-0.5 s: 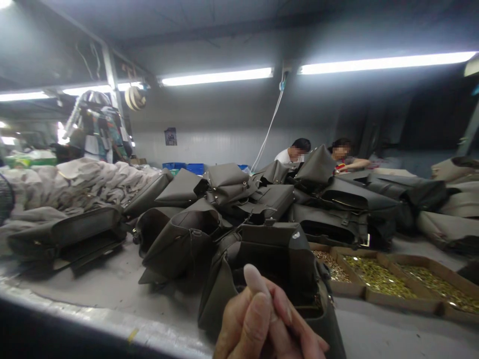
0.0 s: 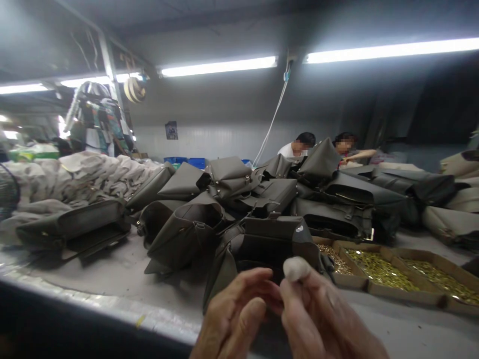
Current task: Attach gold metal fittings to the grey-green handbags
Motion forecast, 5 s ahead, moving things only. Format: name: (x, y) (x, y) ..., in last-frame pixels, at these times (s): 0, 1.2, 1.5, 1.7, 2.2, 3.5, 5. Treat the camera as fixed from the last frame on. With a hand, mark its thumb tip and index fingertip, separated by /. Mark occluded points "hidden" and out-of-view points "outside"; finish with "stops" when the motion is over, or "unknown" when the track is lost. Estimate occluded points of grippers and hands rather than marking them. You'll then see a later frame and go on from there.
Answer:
grey-green handbag with gold buckle strap: (266, 267) (266, 301) (268, 309) (269, 307) (268, 305) (266, 290) (264, 280)
left hand: (245, 288)/(250, 272) (210, 260)/(214, 245) (212, 255)/(212, 245) (213, 250)/(211, 244) (210, 246)/(213, 253) (212, 249)/(210, 262) (217, 254)/(212, 249)
right hand: (298, 278)/(269, 267) (226, 257)/(223, 252) (222, 257)/(221, 252) (222, 259)/(221, 254) (220, 261)/(219, 259) (218, 260)/(227, 261) (218, 243)/(225, 247)

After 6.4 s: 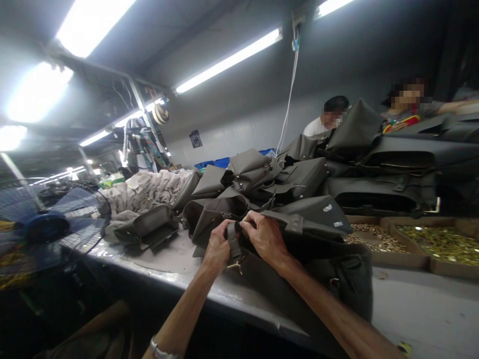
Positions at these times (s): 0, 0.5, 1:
grey-green handbag with gold buckle strap: (298, 271) (270, 267) (293, 269)
left hand: (239, 231)/(240, 226) (246, 200)/(252, 196) (278, 241)/(281, 241)
right hand: (243, 222)/(242, 227) (362, 130)/(339, 114) (277, 267)/(279, 222)

